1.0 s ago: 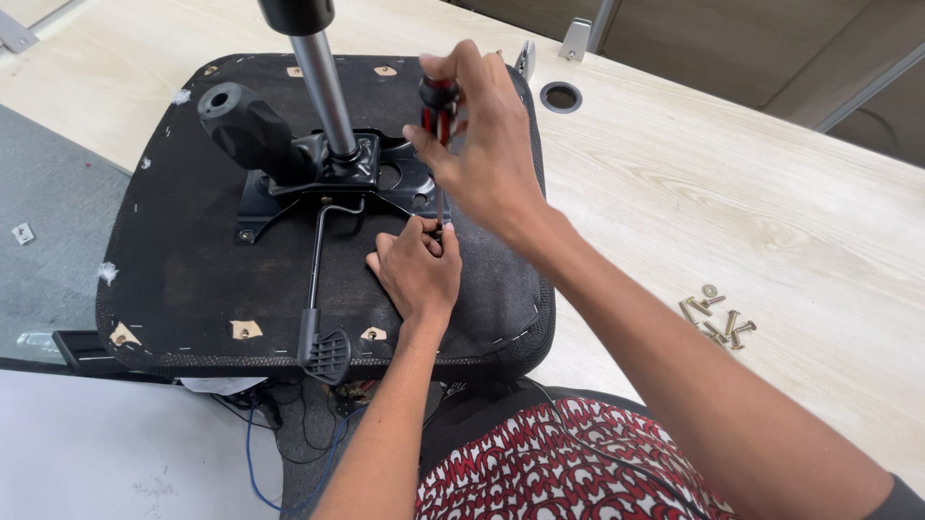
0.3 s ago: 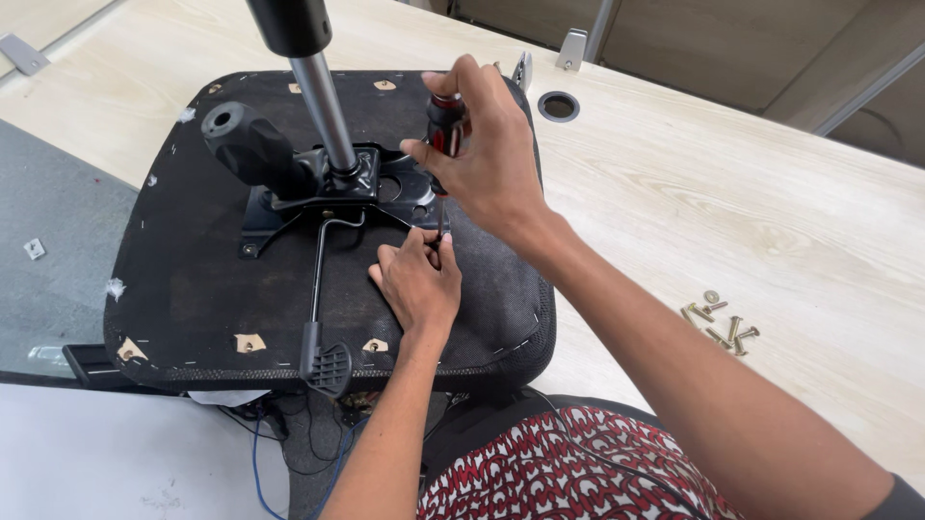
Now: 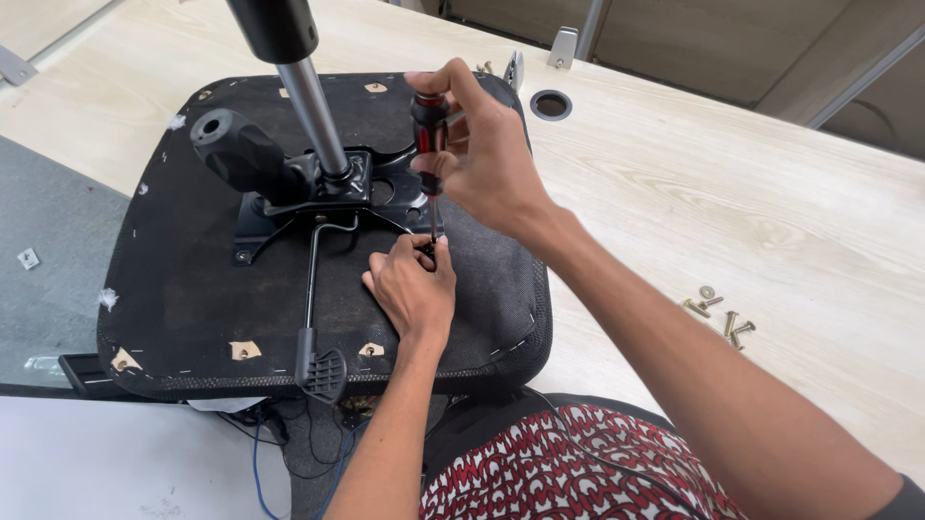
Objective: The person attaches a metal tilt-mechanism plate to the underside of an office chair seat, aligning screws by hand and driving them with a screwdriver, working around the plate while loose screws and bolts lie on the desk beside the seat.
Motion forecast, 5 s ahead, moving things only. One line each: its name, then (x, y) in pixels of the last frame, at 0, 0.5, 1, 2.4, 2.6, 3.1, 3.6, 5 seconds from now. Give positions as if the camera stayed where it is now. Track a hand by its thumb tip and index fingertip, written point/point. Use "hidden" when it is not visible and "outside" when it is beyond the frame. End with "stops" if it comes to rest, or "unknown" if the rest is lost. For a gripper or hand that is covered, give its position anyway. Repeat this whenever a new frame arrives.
red and black screwdriver: (431, 153) (410, 167) (407, 166) (415, 174) (411, 175) (404, 179) (421, 170) (434, 163)
right hand: (413, 159)/(427, 94) (380, 181)/(389, 111) (391, 175)/(386, 100) (381, 117)/(393, 110) (373, 115)/(392, 113) (353, 133)/(367, 107) (397, 125)/(389, 89) (418, 146)/(428, 86)

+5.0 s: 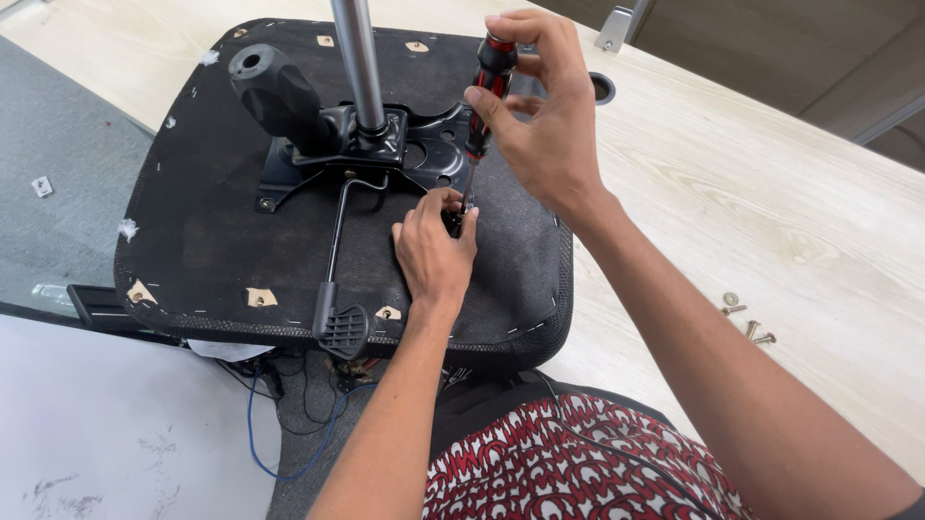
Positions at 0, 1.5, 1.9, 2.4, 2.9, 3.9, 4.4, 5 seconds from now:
red and black screwdriver: (483, 118) (455, 111) (453, 111) (457, 110) (461, 106) (477, 112) (470, 104) (468, 113)
left hand: (473, 215)/(455, 201) (472, 212)/(453, 193) (477, 212)/(453, 198) (480, 208)/(451, 198) (475, 204)/(448, 193) (478, 210)/(439, 182) stops
right hand: (468, 99)/(490, 32) (434, 120)/(428, 38) (424, 127)/(426, 48) (435, 116)/(434, 42) (441, 116)/(440, 36) (461, 120)/(465, 34) (456, 112)/(463, 25) (443, 113)/(458, 42)

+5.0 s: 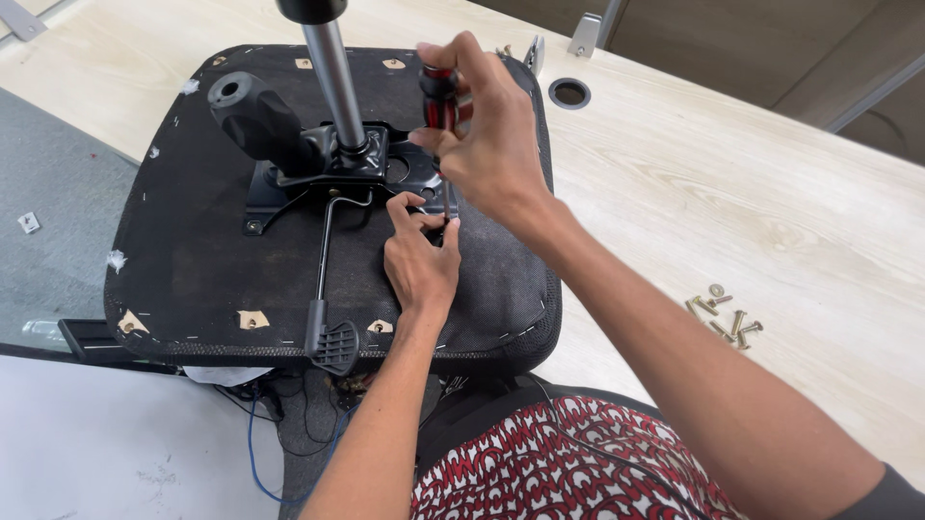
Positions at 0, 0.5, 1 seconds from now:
right hand: (418, 129)/(427, 61) (436, 124)/(467, 73) (425, 144)/(423, 79)

